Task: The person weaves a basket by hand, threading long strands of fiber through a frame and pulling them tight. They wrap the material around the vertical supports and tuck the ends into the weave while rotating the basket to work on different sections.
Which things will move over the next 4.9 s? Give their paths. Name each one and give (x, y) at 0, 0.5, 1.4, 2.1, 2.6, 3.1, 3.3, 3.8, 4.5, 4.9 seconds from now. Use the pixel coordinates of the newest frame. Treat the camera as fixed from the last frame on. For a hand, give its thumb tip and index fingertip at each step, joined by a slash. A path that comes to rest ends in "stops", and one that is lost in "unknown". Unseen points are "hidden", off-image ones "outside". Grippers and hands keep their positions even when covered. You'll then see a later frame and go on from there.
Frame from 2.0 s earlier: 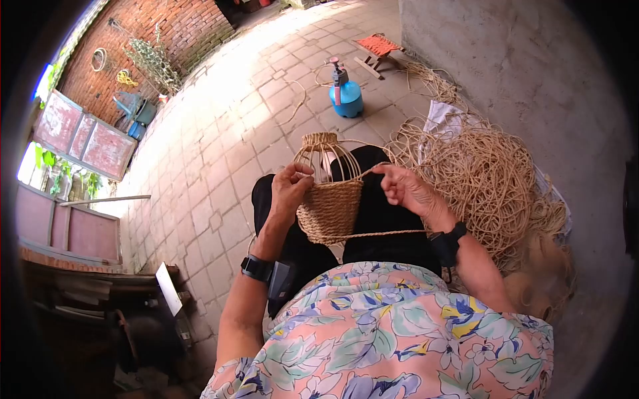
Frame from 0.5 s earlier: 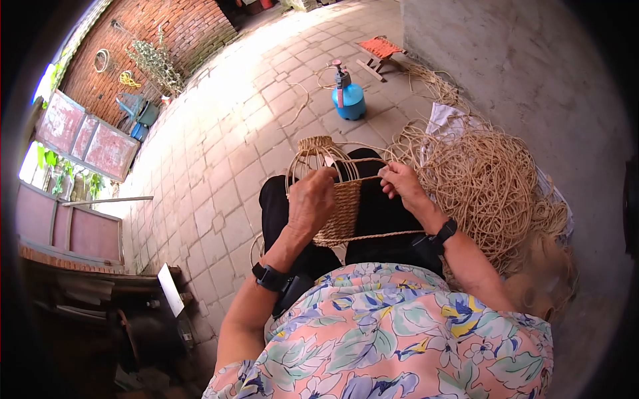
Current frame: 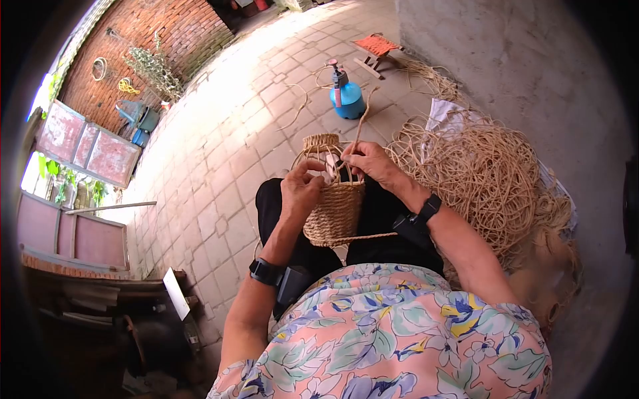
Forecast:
woven fiber basket: (332, 201) (325, 205) (330, 203) (319, 188) (323, 205) stops
twisted fiber weaving strand: (354, 145) (338, 168) (358, 180) (384, 151) (328, 176) (365, 187) (365, 176) (354, 150) (311, 163) (349, 180)
long loose fiber strand: (369, 236) (369, 236) (369, 236) (363, 232) (351, 225) (341, 219) (347, 218) hidden hidden hidden
left hand: (321, 180)/(322, 171) (304, 184)/(305, 178) (335, 189)/(338, 173) (279, 168)/(275, 160) (302, 186)/(305, 180) (316, 194)/(314, 191) (317, 194)/(314, 191) (315, 192)/(314, 189) (308, 195)/(311, 189) (314, 187)/(312, 185)
right hand: (346, 159)/(344, 159) (349, 175)/(347, 175) (360, 197)/(363, 187) (431, 143)/(427, 143) (342, 172)/(334, 163) (341, 197)/(347, 223) (352, 174)/(353, 192) (344, 154)/(345, 159) (315, 176)/(313, 168) (358, 176)/(362, 180)

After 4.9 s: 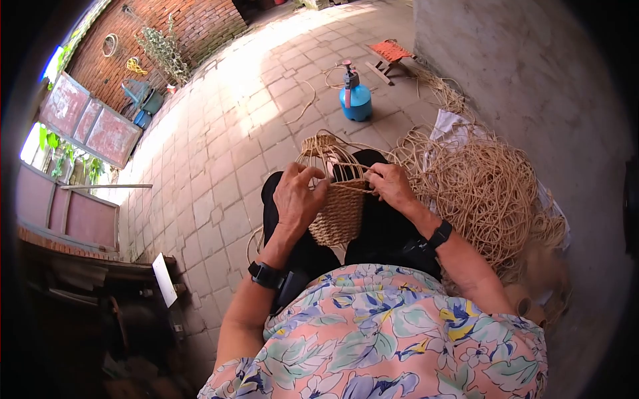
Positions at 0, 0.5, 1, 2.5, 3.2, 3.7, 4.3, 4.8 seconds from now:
twisted fiber weaving strand: (357, 180) (342, 158) (336, 164) (372, 162) (364, 144) (364, 145) (361, 145) (362, 159)
long loose fiber strand: hidden hidden hidden (290, 185) (260, 232) (259, 214) (270, 231) (271, 224)
left hand: (323, 183)/(321, 180) (344, 180)/(343, 179) (324, 177)/(324, 168) (267, 159)/(276, 155) (226, 236)/(220, 237) (319, 181)/(310, 180) (205, 244)/(201, 242) (300, 182)/(307, 175)
right hand: (366, 176)/(370, 181) (349, 158)/(347, 157) (334, 174)/(334, 157) (329, 202)/(331, 197) (335, 211)/(337, 204) (334, 214)/(336, 209) (335, 213)/(338, 208) (366, 162)/(362, 172)

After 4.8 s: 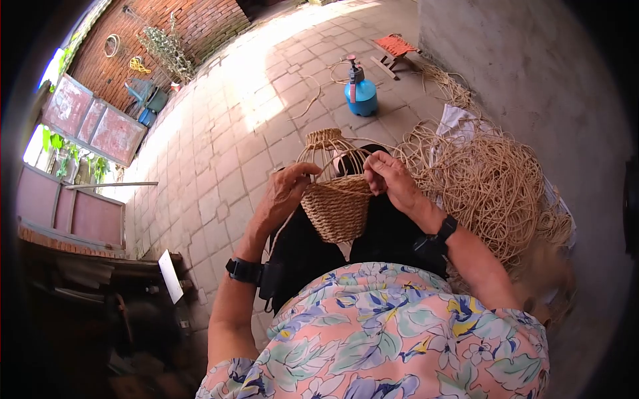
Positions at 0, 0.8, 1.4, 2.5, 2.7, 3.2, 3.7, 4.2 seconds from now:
twisted fiber weaving strand: (367, 155) (347, 156) (331, 149) (377, 171) (365, 154) (336, 159) (363, 172) (379, 168)
long loose fiber strand: (276, 221) (278, 209) (271, 182) (281, 202) stops
left hand: (304, 178)/(312, 172) (331, 187)/(331, 175) (328, 182)/(329, 179) (336, 175)/(343, 164) (337, 179)/(344, 168) (321, 179)/(322, 168) (320, 180)/(321, 169) (358, 182)/(365, 171)
right hand: (372, 157)/(367, 168) (355, 150)/(349, 160) (340, 145)/(337, 147) (386, 162)/(386, 164) (367, 153)/(369, 154) (343, 156)/(345, 148) (378, 172)/(380, 169) (386, 155)/(387, 156)

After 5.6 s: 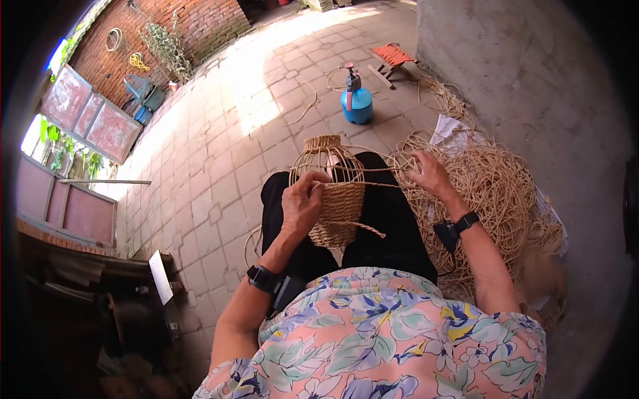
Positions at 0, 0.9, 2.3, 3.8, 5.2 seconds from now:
woven fiber basket: (333, 201) (336, 200) (334, 205) (337, 202) (322, 210)
twisted fiber weaving strand: (384, 185) (370, 181) (349, 167) (367, 165) (336, 182)
left hand: (320, 187)/(324, 181) (347, 182)/(352, 169) (329, 187)/(322, 188) (329, 184)/(333, 177) (309, 187)/(308, 182)
right hand: (407, 172)/(411, 155) (379, 179)/(370, 188) (350, 177)/(351, 165) (355, 173)/(355, 176) (332, 182)/(342, 187)

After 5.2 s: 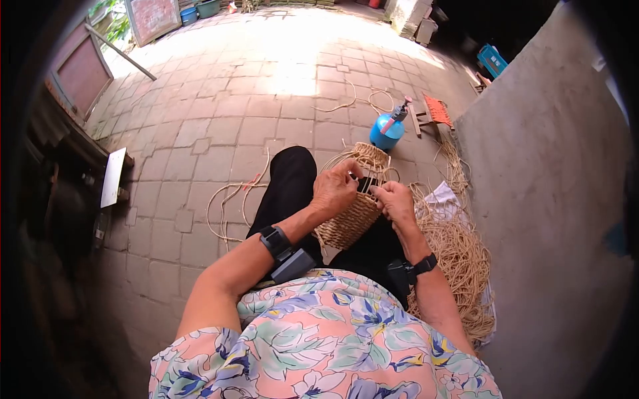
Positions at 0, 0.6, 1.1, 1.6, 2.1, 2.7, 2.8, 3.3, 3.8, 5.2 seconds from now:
woven fiber basket: (351, 206) (347, 203) (355, 204) (357, 203) (363, 205) (368, 208) (367, 207) (379, 192) (378, 195) (370, 193)
twisted fiber weaving strand: (375, 190) (408, 202) (385, 183) (390, 188) (392, 201) (398, 163) (387, 170) (412, 202) (406, 228) (380, 171)
left hand: (353, 180)/(354, 175) (329, 173)/(331, 174) (340, 190)/(347, 181) (346, 183)/(355, 165) (374, 184)/(375, 181) (380, 191)/(377, 190) (378, 191)/(375, 191) (377, 216)/(370, 205) (372, 204)/(368, 200) (369, 204)/(367, 202)
right hand: (373, 188)/(377, 197) (447, 198)/(441, 199) (400, 189)/(388, 184) (394, 186)/(387, 187) (398, 196)/(395, 201) (384, 179)/(383, 173) (387, 181)/(388, 173) (413, 236)/(404, 224) (406, 284)/(397, 277) (380, 195)/(396, 157)

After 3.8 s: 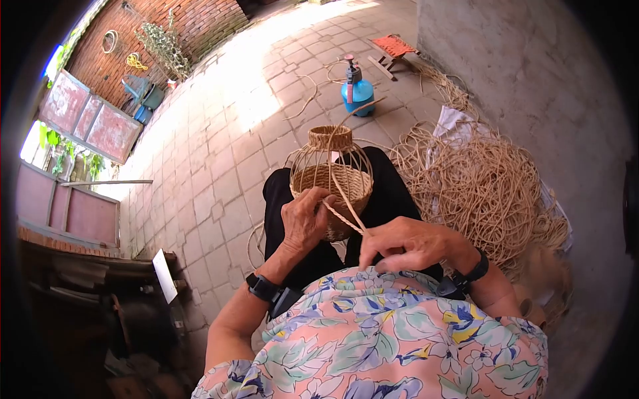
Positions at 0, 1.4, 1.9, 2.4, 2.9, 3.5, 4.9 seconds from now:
woven fiber basket: (332, 186) (323, 189) (324, 204) (328, 199) stops
twisted fiber weaving strand: (351, 213) (317, 164) (343, 186) (370, 179) (371, 165) (357, 162) (331, 156)
left hand: (331, 198)/(325, 196) (329, 199)/(330, 197) (308, 191)/(312, 191) (315, 193)/(313, 189) (315, 191)/(315, 189) (334, 181)/(334, 179) (321, 178)/(322, 169)
right hand: (381, 271)/(366, 269) (333, 185)/(321, 142) (351, 170)/(341, 159) (379, 155)/(375, 165) (371, 171)/(361, 172) (366, 152)/(364, 153) (343, 162)/(343, 153)

